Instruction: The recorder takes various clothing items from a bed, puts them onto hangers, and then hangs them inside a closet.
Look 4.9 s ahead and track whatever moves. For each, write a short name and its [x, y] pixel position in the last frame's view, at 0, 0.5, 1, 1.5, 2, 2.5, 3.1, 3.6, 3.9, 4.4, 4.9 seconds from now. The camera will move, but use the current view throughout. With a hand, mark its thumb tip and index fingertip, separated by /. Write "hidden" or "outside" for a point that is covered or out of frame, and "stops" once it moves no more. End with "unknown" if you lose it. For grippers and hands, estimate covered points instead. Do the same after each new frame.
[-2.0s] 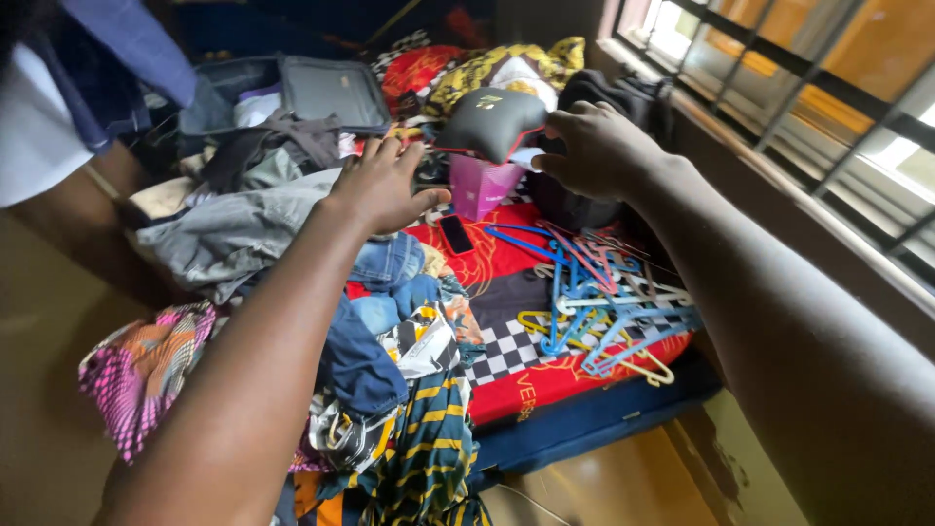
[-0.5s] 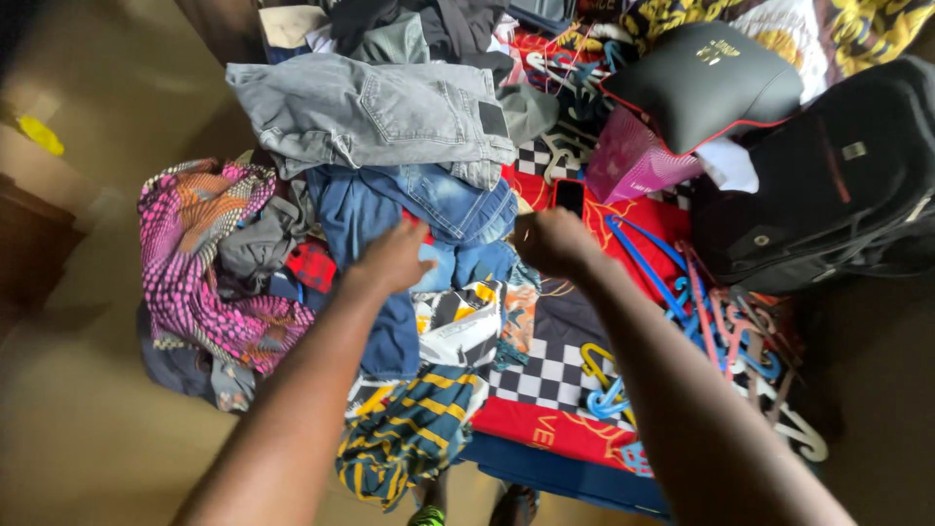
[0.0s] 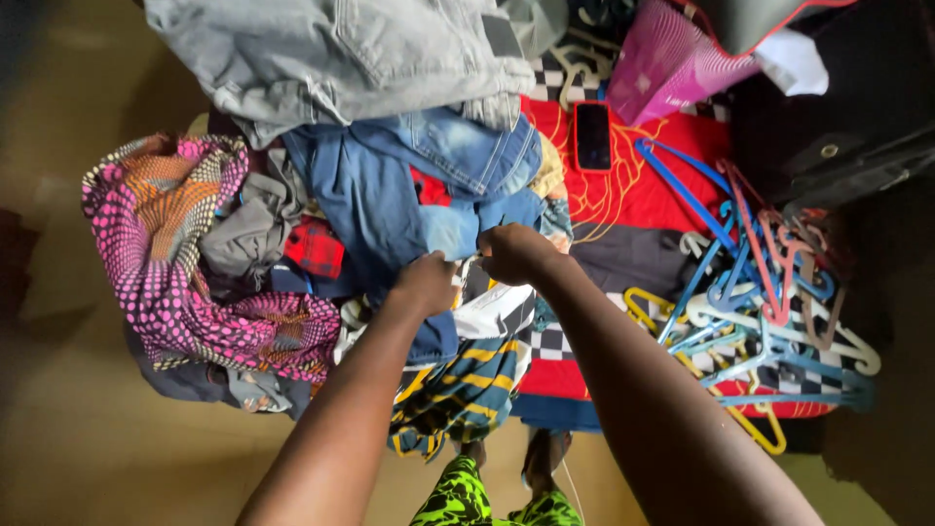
white, black and yellow patterned shirt: [489, 307] [498, 280] [467, 325] [510, 290] [552, 283] [591, 246] [595, 317] [565, 352] [572, 353] [669, 237] [724, 241]
left hand: [460, 293]/[453, 276] [438, 314]/[441, 298] [450, 334]/[437, 313] [483, 334]/[475, 307] [563, 272]/[541, 256] [628, 192]/[601, 187] [736, 227]/[675, 214] [557, 307]/[554, 286] [592, 277]/[593, 255] [631, 209]/[605, 201] [713, 52]/[672, 34]
right hand: [481, 265]/[487, 260] [453, 320]/[450, 274] [472, 293]/[475, 292] [563, 230]/[559, 242] [588, 280]/[578, 273] [660, 232]/[653, 216] [658, 237]/[641, 208] [640, 302]/[632, 262] [631, 295]/[633, 289] outside/[916, 44] outside

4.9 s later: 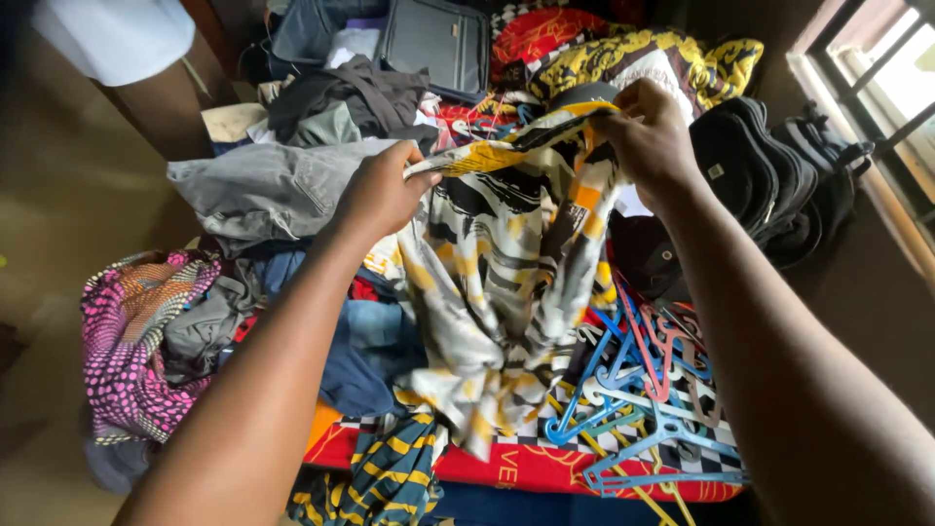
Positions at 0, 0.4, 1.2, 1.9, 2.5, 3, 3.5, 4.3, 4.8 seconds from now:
white, black and yellow patterned shirt: [504, 270] [477, 249] [498, 296] [561, 262] [502, 267] [481, 285] [520, 353] [567, 330] [546, 333]
pink plastic hanger: [653, 339] [653, 339] [653, 339] [653, 339] [653, 339] [653, 339] [653, 339] [653, 339] [668, 325]
left hand: [434, 176]/[418, 171] [403, 118]/[388, 104] [469, 174]/[443, 166] [473, 52]/[445, 70] [397, 99]/[380, 109] [407, 139]/[387, 150] [570, 232]/[555, 234] [644, 290]/[630, 294] [625, 309]/[613, 305]
right hand: [595, 118]/[608, 112] [620, 88]/[629, 66] [647, 185]/[661, 192] [677, 112]/[682, 98] [603, 114]/[599, 103] [578, 188]/[571, 170] [687, 286]/[677, 284] [684, 354]/[694, 349] [654, 380]/[652, 379]

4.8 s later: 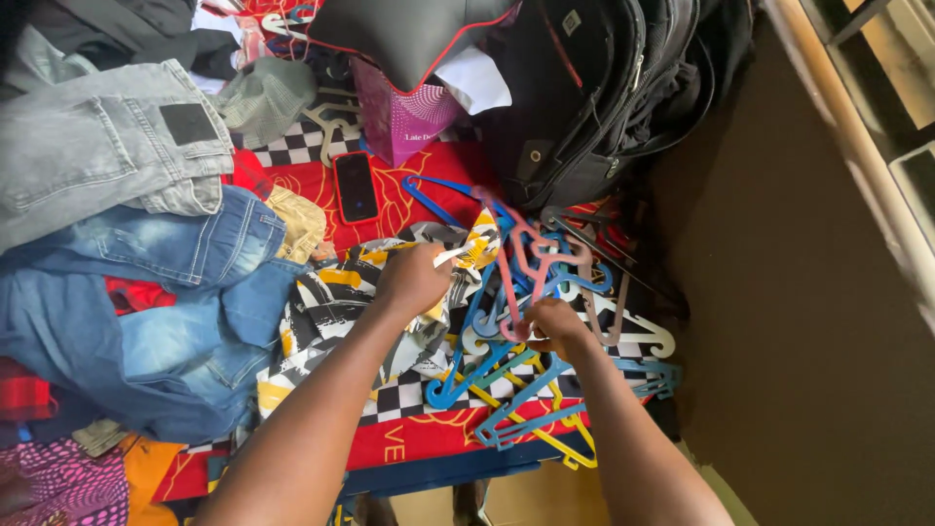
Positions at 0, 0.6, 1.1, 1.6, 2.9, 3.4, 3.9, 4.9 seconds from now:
white, black and yellow patterned shirt: [351, 314] [356, 349] [300, 322] [165, 337] outside outside outside outside
pink plastic hanger: [522, 263] [440, 207] [384, 160] [234, 23] outside outside outside outside
left hand: [453, 260]/[444, 255] [398, 286]/[389, 273] [252, 194]/[250, 192] outside outside outside outside outside
right hand: [525, 322]/[527, 318] [468, 300]/[468, 292] [419, 203]/[420, 205] [331, 123]/[330, 136] outside outside outside outside

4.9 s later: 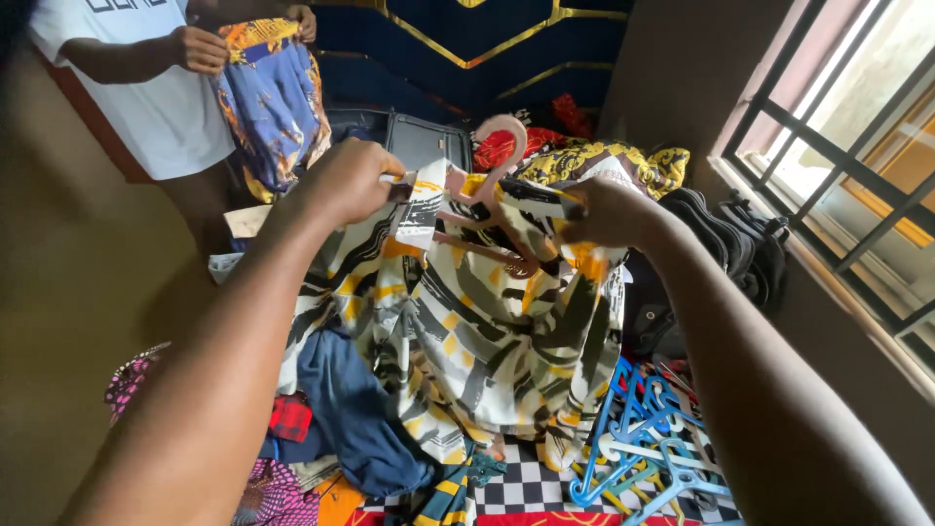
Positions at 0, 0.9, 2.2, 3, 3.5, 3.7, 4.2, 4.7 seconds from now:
white, black and yellow patterned shirt: [475, 314] [489, 306] [502, 269] [519, 279] [540, 270] [513, 253] [482, 198] [456, 273]
pink plastic hanger: [489, 222] [508, 172] [554, 141] [566, 139] [565, 128] [535, 100] [491, 10] [432, 107]
left hand: [382, 183]/[402, 170] [444, 148]/[452, 132] [454, 157]/[472, 140] [474, 160]/[478, 139] [492, 126]/[501, 103] [467, 96]/[473, 83] outside [366, 90]/[336, 27]
right hand: [552, 229]/[554, 200] [512, 121]/[518, 118] [571, 106]/[567, 100] [561, 75]/[565, 67] [590, 63]/[585, 54] [595, 114]/[588, 98] [612, 3]/outside [559, 100]/[534, 89]

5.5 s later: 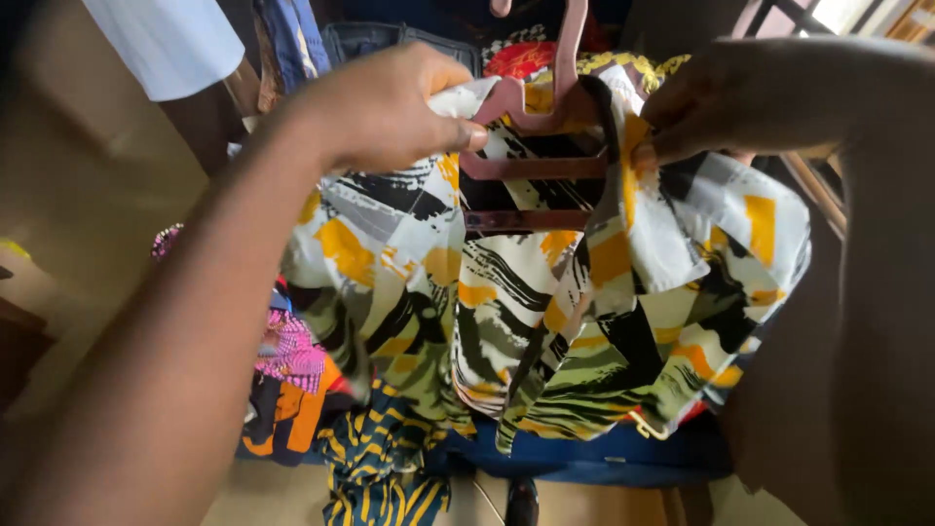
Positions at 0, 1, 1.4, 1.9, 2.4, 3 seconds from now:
pink plastic hanger: [541, 153] [517, 203] [525, 222] [524, 230] [534, 217] [539, 219]
left hand: [482, 138]/[460, 125] [495, 195]/[492, 185] [497, 216]/[499, 214] [501, 226]/[502, 225] [516, 216]/[514, 211] [496, 236]/[491, 223]
right hand: [650, 151]/[646, 137] [555, 203]/[550, 195] [560, 220]/[553, 218] [558, 230]/[551, 227] [560, 220]/[557, 218] [560, 225]/[564, 212]

